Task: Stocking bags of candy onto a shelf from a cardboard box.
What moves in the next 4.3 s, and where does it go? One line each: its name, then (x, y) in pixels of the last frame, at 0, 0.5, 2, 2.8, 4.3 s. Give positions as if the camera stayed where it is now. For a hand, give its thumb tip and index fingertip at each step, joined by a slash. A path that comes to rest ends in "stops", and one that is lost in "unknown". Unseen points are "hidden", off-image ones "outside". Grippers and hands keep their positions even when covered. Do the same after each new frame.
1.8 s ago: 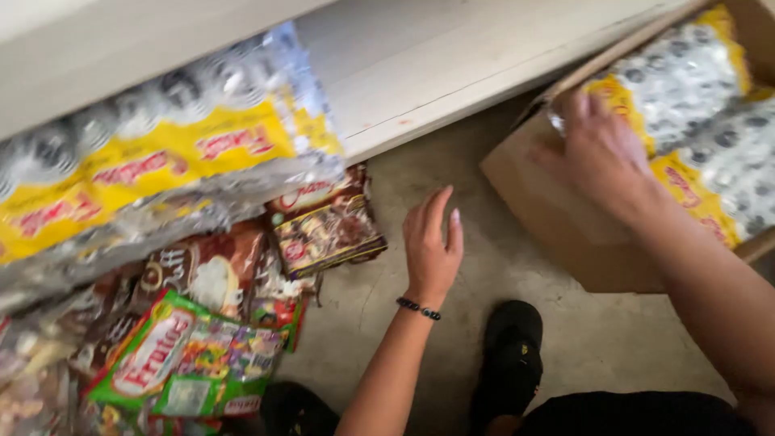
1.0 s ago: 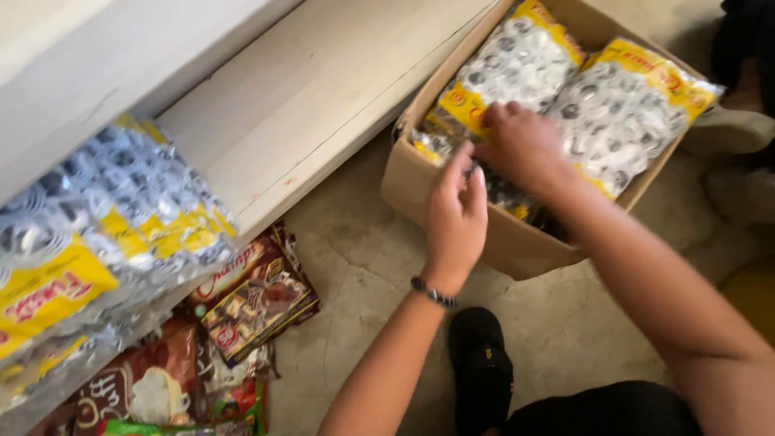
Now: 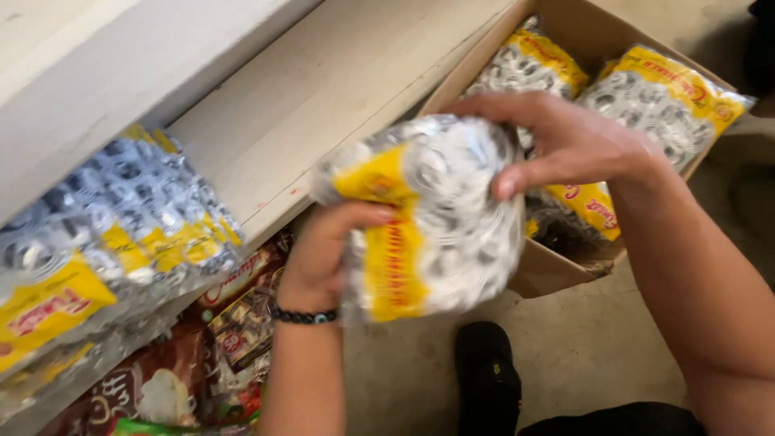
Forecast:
yellow and clear candy bag: (426, 218) (361, 226) (231, 144) (231, 144) hidden
yellow and clear candy bag: (648, 121) (648, 121) (648, 121) (587, 130) (250, 154)
left hand: (388, 215)/(404, 180) (258, 260)/(312, 214) (437, 182)/(428, 160) (514, 174)/(503, 134) (239, 229)/(245, 212)
right hand: (494, 188)/(454, 99) (358, 199)/(340, 173) (454, 102)/(441, 79) (616, 61)/(647, 56) (228, 111)/(237, 84)

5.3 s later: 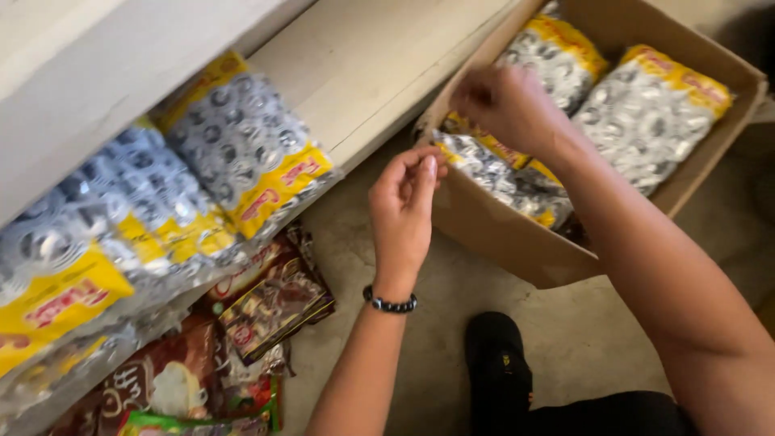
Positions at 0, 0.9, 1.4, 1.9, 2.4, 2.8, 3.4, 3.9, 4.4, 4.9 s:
yellow and clear candy bag: (542, 67) (527, 134) (498, 129) (356, 178) (240, 150) (240, 155) (243, 135) stops
yellow and clear candy bag: hidden (529, 87) (529, 87) (529, 87) (529, 87) (529, 87) (529, 87) (524, 67) (486, 128) (405, 212)
left hand: (425, 161)/(432, 152) (504, 140)/(465, 51) (517, 198)/(495, 136) (363, 259)/(319, 208) (247, 216)/(238, 207) (246, 243)/(259, 226) (489, 118)/(485, 113) (465, 74)/(444, 87) (447, 168)/(452, 131) (407, 257)/(385, 205)
right hand: (458, 103)/(460, 98) (568, 107)/(551, 98) (603, 10)/(546, 6) (366, 140)/(357, 110) (235, 125)/(258, 61) (286, 173)/(282, 103) (484, 134)/(486, 90) (526, 87)/(518, 49) (495, 263)/(450, 229) (439, 212)/(428, 161)

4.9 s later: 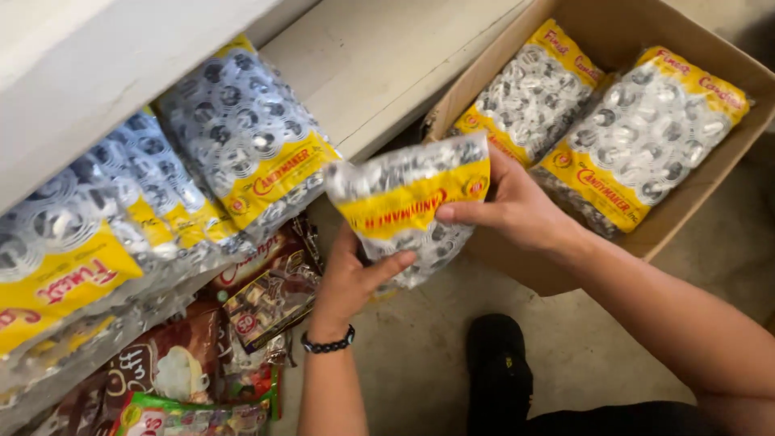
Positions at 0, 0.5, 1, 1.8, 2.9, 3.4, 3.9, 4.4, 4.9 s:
yellow and clear candy bag: (409, 212) (402, 247) (397, 240) (349, 248) (411, 213) (259, 137) (243, 124) (285, 117) (233, 127)
left hand: (410, 259)/(390, 205) (384, 260)/(377, 226) (358, 254)/(357, 245) (290, 252)/(307, 255) (365, 262)/(377, 238) (228, 178)/(228, 156) (231, 187)/(168, 163) (231, 75)/(210, 62) (233, 122)/(201, 99)
right hand: (444, 214)/(436, 161) (416, 250)/(411, 219) (416, 217)/(412, 216) (420, 261)/(387, 191) (488, 112)/(398, 140) (244, 67)/(240, 71) (236, 85)/(235, 23) (253, 74)/(249, 48) (379, 165)/(367, 140)

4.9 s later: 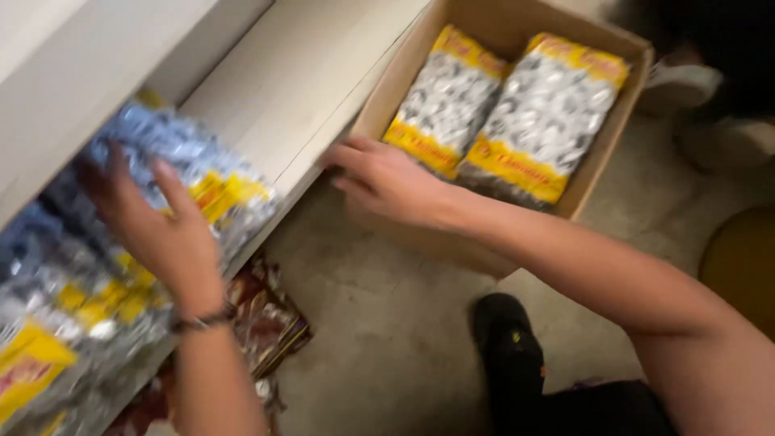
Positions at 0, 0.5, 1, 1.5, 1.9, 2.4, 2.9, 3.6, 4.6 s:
yellow and clear candy bag: (547, 119) (547, 119) (591, 95) (553, 125) (309, 172) (215, 188) (178, 209) (178, 196) (178, 196)
yellow and clear candy bag: hidden hidden hidden (588, 113) (588, 113) (588, 113) (588, 113) (565, 133) (503, 183)
left hand: (178, 173)/(139, 156) (534, 128)/(516, 109) (574, 127)/(541, 112) (586, 185)/(565, 138) (328, 246)/(294, 215) (258, 221)/(187, 202) (244, 227)/(177, 208) (525, 193)/(512, 170) (459, 183)/(444, 152)
right hand: (340, 186)/(323, 164) (581, 93)/(581, 64) (589, 78)/(594, 46) (537, 91)/(519, 67) (327, 120)/(311, 96) (210, 116)/(194, 105) (214, 113)/(195, 98) (563, 76)/(588, 57) (653, 60)/(606, 62)

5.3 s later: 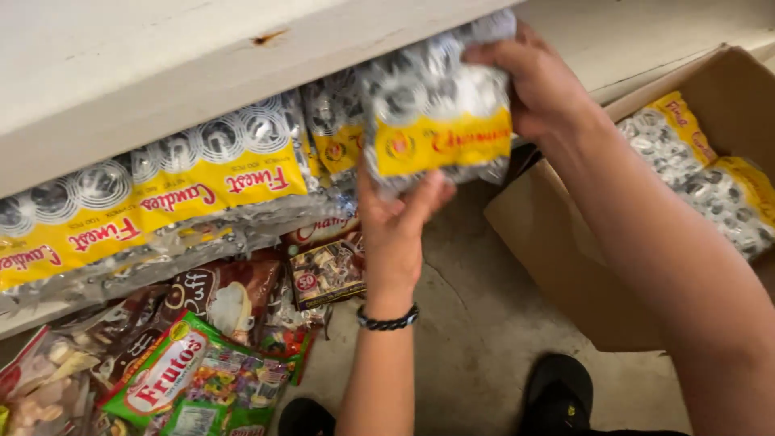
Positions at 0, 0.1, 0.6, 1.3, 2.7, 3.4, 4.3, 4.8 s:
yellow and clear candy bag: (438, 109) (390, 101) (362, 124) (360, 98) (360, 98) (360, 98) (360, 98) hidden
yellow and clear candy bag: (660, 143) (660, 143) (660, 143) (660, 143) (662, 154) (653, 150) (509, 129) (379, 103)
left hand: (431, 171)/(391, 129) (398, 158)/(381, 138) (361, 151)/(380, 149) (411, 183)/(423, 158) (582, 188)/(575, 187) (624, 164)/(615, 130) (492, 209)/(460, 169) (381, 133)/(373, 106)
right hand: (472, 55)/(453, 28) (437, 7)/(415, 11) (341, 85)/(344, 62) (627, 96)/(622, 75) (588, 183)/(591, 184) (691, 154)/(678, 156) (554, 75)/(515, 63) unknown

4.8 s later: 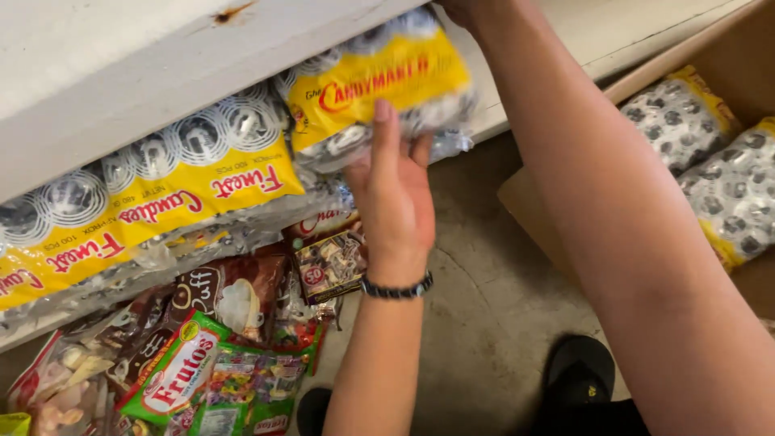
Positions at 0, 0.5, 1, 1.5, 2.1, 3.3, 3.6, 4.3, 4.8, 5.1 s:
yellow and clear candy bag: (375, 85) (379, 86) (372, 83) (379, 62) (379, 62) (379, 62) (379, 62) hidden hidden hidden
yellow and clear candy bag: (736, 196) (736, 196) (736, 196) (736, 196) (722, 211) (746, 179) (600, 152) (465, 94) (400, 69) (403, 64)
left hand: (379, 118)/(369, 87) (371, 130)/(390, 136) (346, 127)/(373, 132) (429, 151)/(454, 162) (705, 264)/(697, 231) (691, 188)/(685, 147) (478, 89)/(451, 52) (375, 126)/(343, 62) (432, 88)/(374, 26) (420, 82)/(386, 26)

